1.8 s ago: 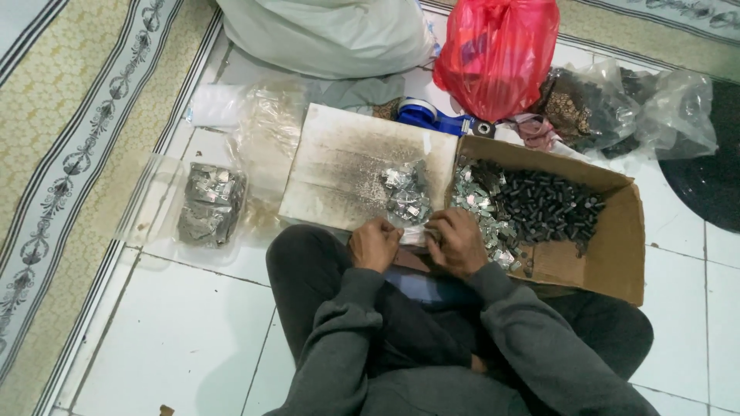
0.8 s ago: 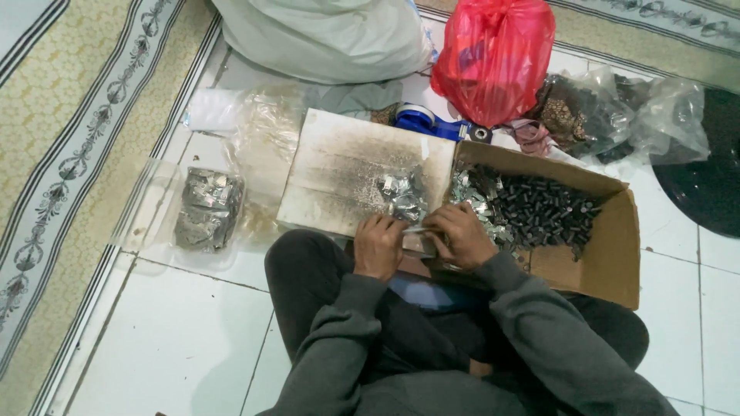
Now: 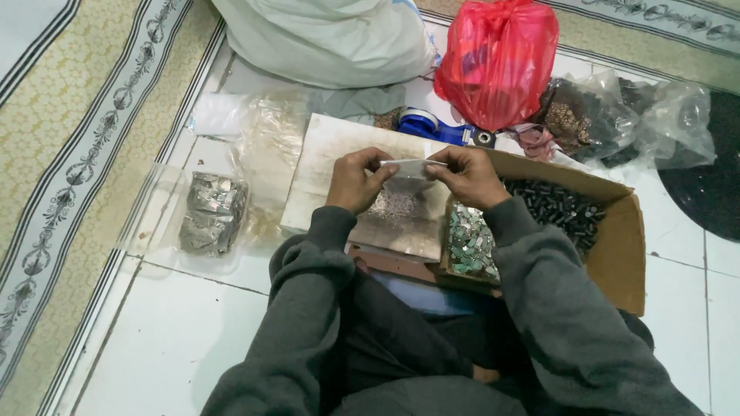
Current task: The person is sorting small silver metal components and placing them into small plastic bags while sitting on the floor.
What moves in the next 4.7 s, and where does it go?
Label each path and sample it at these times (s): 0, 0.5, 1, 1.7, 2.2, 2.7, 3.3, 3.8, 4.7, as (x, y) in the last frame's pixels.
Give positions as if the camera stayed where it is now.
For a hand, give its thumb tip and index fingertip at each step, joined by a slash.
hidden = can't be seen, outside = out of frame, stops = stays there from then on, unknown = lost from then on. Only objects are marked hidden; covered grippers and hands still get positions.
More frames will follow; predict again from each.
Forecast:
small clear plastic bag of silver metal parts: (407, 185) (405, 188) (406, 193) (402, 201) (402, 202) (405, 199) (400, 194) (411, 184) (414, 217)
left hand: (393, 171)/(391, 165) (397, 187)/(392, 164) (389, 192)/(385, 188) (383, 207)/(377, 214) (382, 205)/(375, 212) (380, 200)/(376, 208) (379, 197)/(377, 206) (409, 202)/(394, 186) (410, 209)/(397, 199)
right hand: (427, 172)/(426, 166) (430, 182)/(431, 183) (424, 194)/(426, 184) (423, 210)/(429, 200) (424, 203)/(432, 195) (424, 199)/(434, 191) (397, 219)/(392, 202) (434, 179)/(430, 168) (422, 217)/(430, 210)

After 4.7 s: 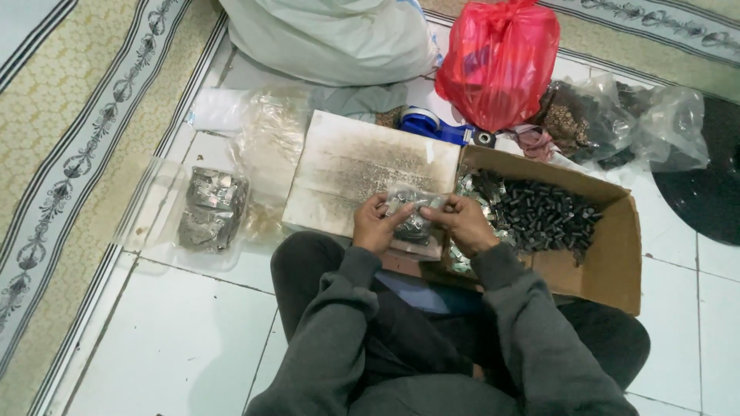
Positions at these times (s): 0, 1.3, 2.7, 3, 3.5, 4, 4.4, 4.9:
small clear plastic bag of silver metal parts: (414, 214) (428, 217) (405, 206) (400, 199) (395, 193) (398, 194) (406, 203) (400, 201)
left hand: (411, 206)/(397, 196) (405, 210)/(411, 200) (406, 200)/(386, 197) (396, 198)/(368, 183) (390, 195)/(372, 188) (404, 204)/(376, 180) (387, 178)/(380, 162) (386, 180)/(387, 180)
right hand: (422, 214)/(430, 207) (440, 207)/(448, 205) (421, 192)/(423, 192) (426, 202)/(430, 183) (393, 225)/(399, 184) (425, 183)/(420, 163) (412, 184)/(412, 179) (422, 189)/(420, 187)

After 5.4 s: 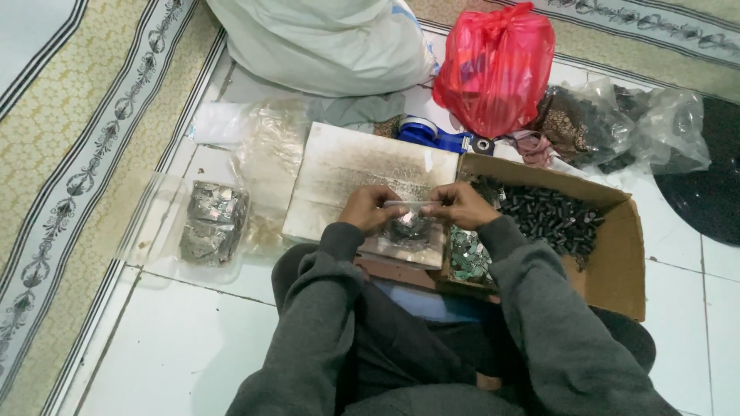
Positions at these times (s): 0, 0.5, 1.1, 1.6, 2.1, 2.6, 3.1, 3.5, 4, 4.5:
left hand: (402, 214)/(399, 207) (404, 224)/(409, 207) (405, 197)/(402, 196) (395, 214)/(389, 214) (381, 205)/(376, 214) (387, 222)/(381, 221) (384, 233)/(380, 231) (381, 210)/(378, 213) (391, 219)/(384, 222) (387, 221)/(384, 220)
right hand: (426, 211)/(429, 210) (430, 224)/(428, 218) (437, 204)/(438, 197) (430, 221)/(430, 212) (420, 218)/(423, 195) (423, 220)/(424, 203) (419, 226)/(423, 212) (421, 208)/(426, 194) (416, 219)/(421, 215) (420, 220)/(421, 213)

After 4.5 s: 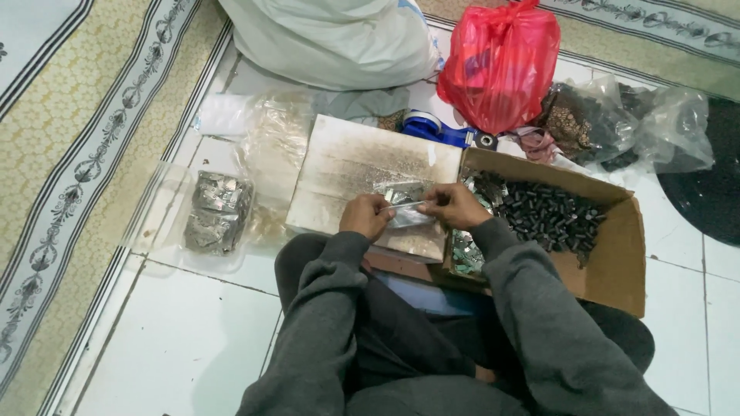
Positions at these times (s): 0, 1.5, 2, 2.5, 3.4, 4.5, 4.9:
small clear plastic bag of silver metal parts: (405, 205) (402, 203) (415, 206) (408, 202) (409, 210) (406, 204) (414, 228)
left hand: (389, 212)/(386, 211) (415, 220)/(390, 167) (420, 226)/(386, 178) (415, 213)/(396, 196) (409, 204)/(396, 205) (403, 200)/(393, 193) (429, 155)/(424, 149)
right hand: (422, 212)/(424, 205) (421, 198)/(408, 191) (424, 192)/(419, 199) (418, 199)/(421, 184) (416, 196)/(419, 196) (412, 205)/(417, 195) (487, 142)/(490, 133)

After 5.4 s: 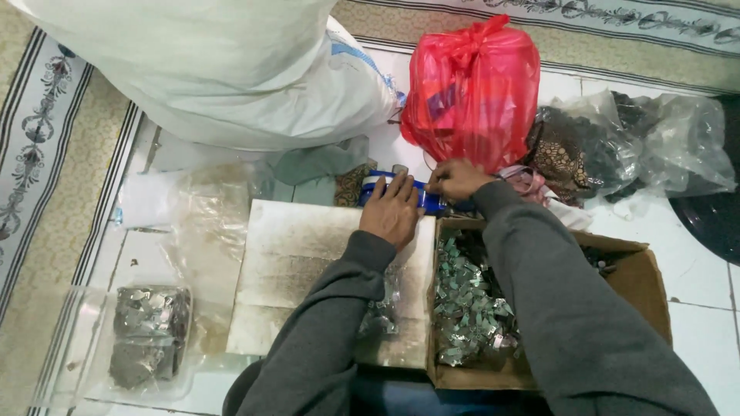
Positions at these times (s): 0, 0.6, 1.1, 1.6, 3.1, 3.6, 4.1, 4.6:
left hand: (423, 210)/(415, 188) (428, 213)/(428, 184) (434, 215)/(439, 194) (433, 215)/(436, 197) (405, 319)/(403, 320) (374, 303)/(372, 294) (364, 292)/(354, 274) (374, 317)/(350, 261)
right hand: (431, 189)/(432, 188) (458, 192)/(466, 195) (448, 199)/(457, 200) (451, 196)/(456, 201) (423, 323)/(399, 272) (415, 326)/(396, 273) (396, 298)/(399, 296) (386, 298)/(402, 243)

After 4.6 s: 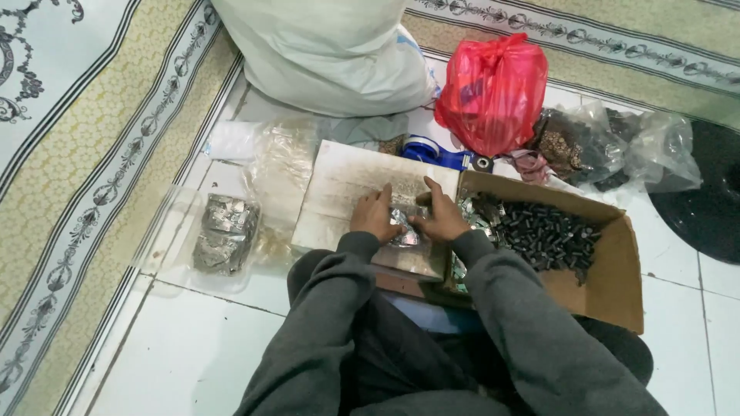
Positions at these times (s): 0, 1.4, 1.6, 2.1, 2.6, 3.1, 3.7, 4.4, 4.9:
left hand: (402, 228)/(386, 186) (385, 239)/(383, 222) (385, 236)/(383, 231) (382, 226)/(378, 228) (382, 224)/(378, 228) (386, 225)/(382, 229) stops
right hand: (411, 220)/(426, 179) (422, 238)/(432, 198) (423, 232)/(441, 195) (422, 228)/(437, 199) (427, 223)/(434, 204) (422, 219)/(428, 216) (416, 234)/(423, 224) (414, 225)/(421, 220) (412, 220)/(416, 212)

